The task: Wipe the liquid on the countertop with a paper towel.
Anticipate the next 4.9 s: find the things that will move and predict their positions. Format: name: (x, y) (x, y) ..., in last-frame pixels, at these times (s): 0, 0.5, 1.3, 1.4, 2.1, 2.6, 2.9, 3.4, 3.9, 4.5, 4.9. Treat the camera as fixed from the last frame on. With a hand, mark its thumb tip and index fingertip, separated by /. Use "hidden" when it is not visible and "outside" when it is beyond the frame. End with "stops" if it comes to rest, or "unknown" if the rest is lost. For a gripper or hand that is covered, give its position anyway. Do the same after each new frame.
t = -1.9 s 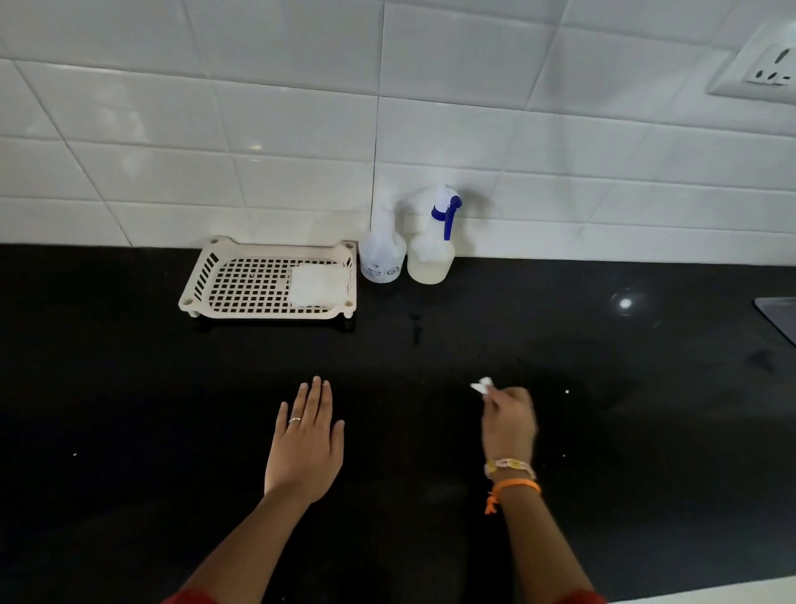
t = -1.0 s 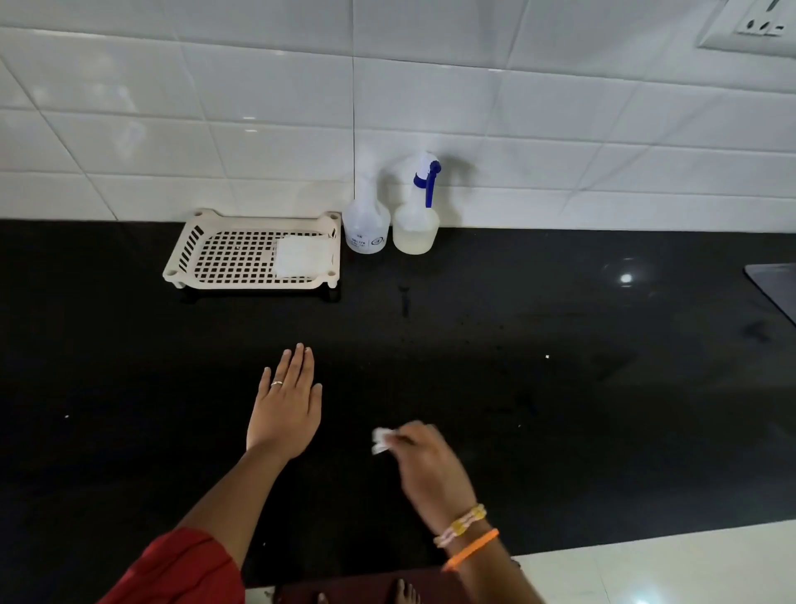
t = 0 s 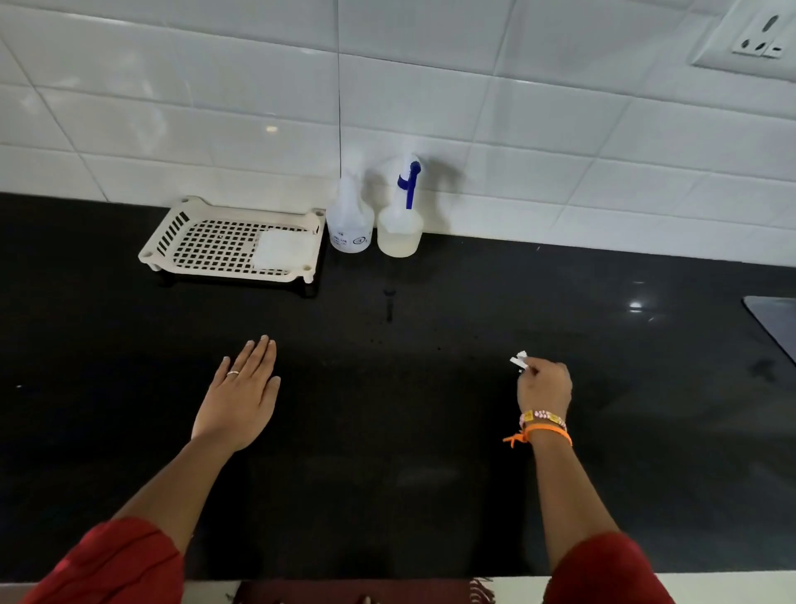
crumpled white paper towel: (520, 361) (524, 377) (490, 340) (380, 330) (385, 314) (429, 317) (426, 312) (421, 303) (493, 314) (504, 335) (513, 349)
right hand: (531, 368)/(525, 363) (535, 395)/(527, 383) (476, 349)/(474, 345) (388, 336)/(387, 336) (385, 331)/(376, 326) (437, 325)/(434, 316) (320, 354)/(305, 346) (426, 320)/(419, 313) (490, 323)/(486, 326) (395, 317)/(382, 310) (526, 379)/(522, 362)

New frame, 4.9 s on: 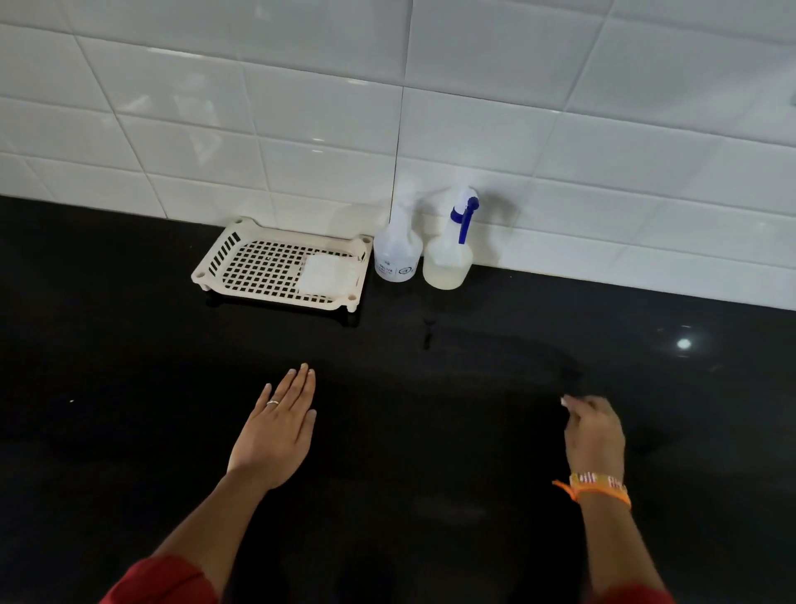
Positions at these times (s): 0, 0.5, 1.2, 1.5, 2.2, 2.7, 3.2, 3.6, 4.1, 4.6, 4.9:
crumpled white paper towel: (565, 401) (442, 501) hidden hidden hidden (585, 440) (598, 426) (516, 393) (516, 361) (515, 334) hidden
left hand: (315, 406)/(308, 366) (312, 409)/(304, 370) (304, 427)/(297, 385) (303, 425)/(296, 384) (303, 426)/(295, 385) (303, 425)/(298, 385) stops
right hand: (579, 437)/(574, 417) (463, 522)/(442, 505) (437, 546)/(429, 543) (453, 538)/(451, 518) (465, 489)/(459, 474) (594, 447)/(593, 431) (603, 436)/(597, 422) (555, 418)/(540, 402) (402, 386)/(387, 374) (507, 347)/(498, 340) (428, 342)/(413, 335)

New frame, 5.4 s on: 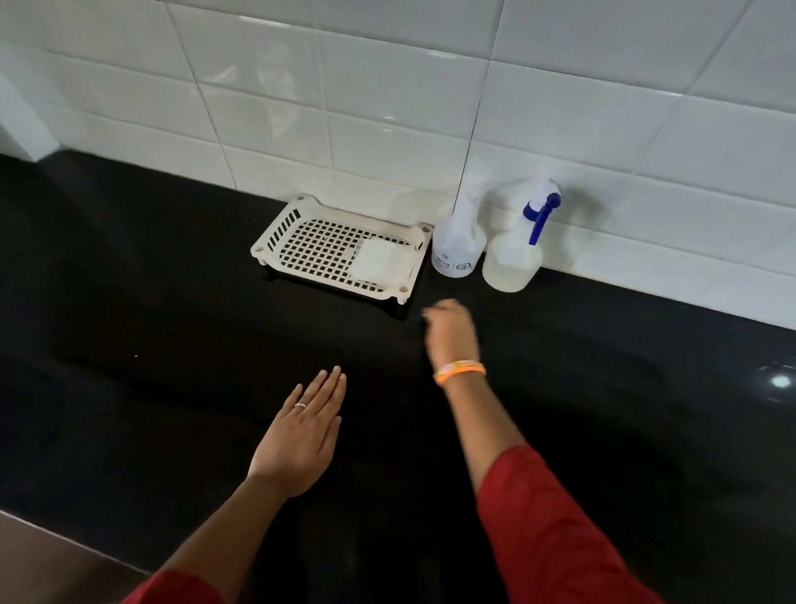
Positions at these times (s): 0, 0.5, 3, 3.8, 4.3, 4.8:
right hand: (435, 337)/(425, 330) (572, 444)/(558, 430) (498, 534)/(501, 531) (461, 596)/(463, 571) (514, 542)/(505, 527) (616, 508)/(603, 486)

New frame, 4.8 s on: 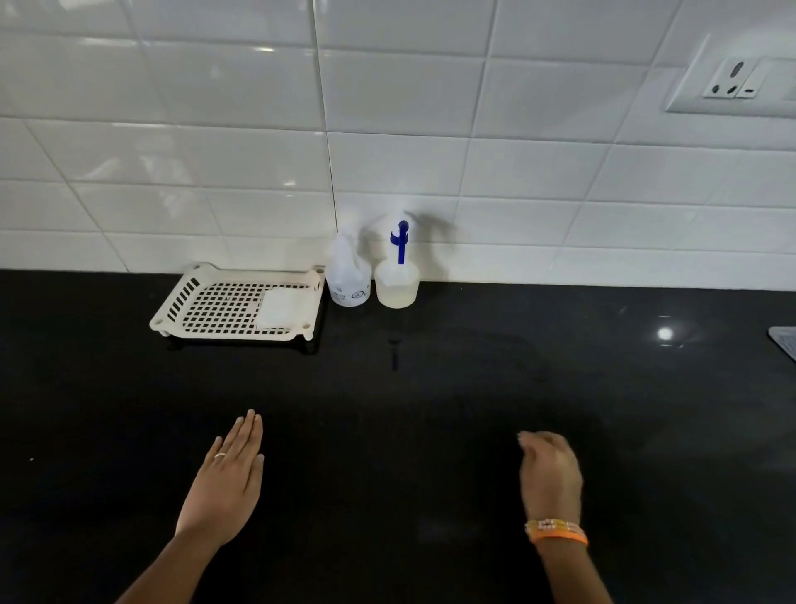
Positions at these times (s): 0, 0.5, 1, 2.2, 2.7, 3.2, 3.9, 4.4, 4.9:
crumpled white paper towel: hidden hidden hidden hidden hidden (480, 399) (545, 518) (519, 520) (490, 522)
right hand: (512, 457)/(500, 444) (434, 384)/(421, 375) (360, 343)/(347, 339) (357, 417)/(343, 412) (427, 394)/(419, 384) (482, 411)/(477, 402) (552, 540)/(548, 527) (240, 557)/(234, 538) (499, 565)/(491, 533)

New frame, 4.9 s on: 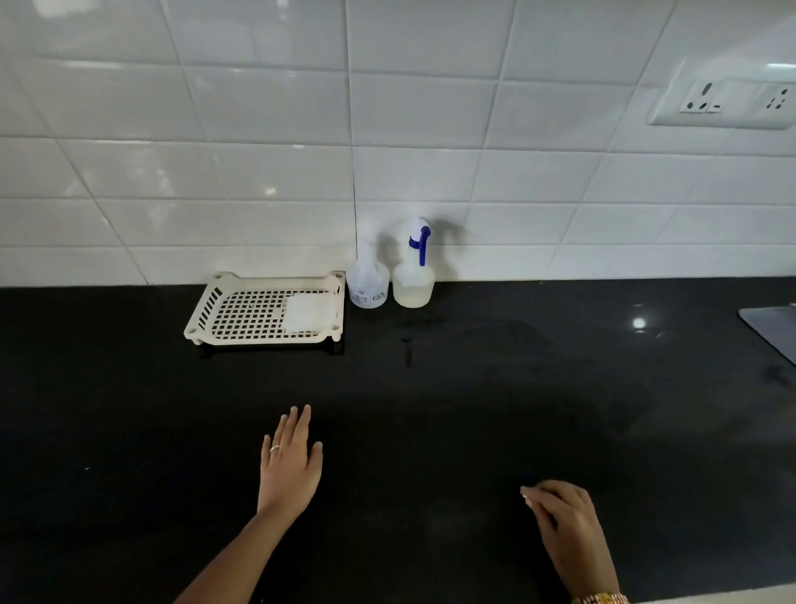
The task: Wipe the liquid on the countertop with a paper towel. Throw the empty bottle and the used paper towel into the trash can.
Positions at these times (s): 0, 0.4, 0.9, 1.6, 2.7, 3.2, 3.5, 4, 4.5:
crumpled white paper towel: (525, 494) (487, 481) (413, 322) (408, 348) outside outside outside outside hidden
empty translucent capless bottle: (367, 278) (367, 278) (367, 278) (366, 355) outside outside outside outside outside
left hand: (316, 440)/(301, 404) (367, 345)/(352, 310) (376, 257)/(344, 241) (367, 329)/(346, 310) unknown
right hand: (536, 531)/(527, 503) (478, 485)/(487, 486) (410, 323)/(404, 323) (404, 346)/(402, 338) outside unknown

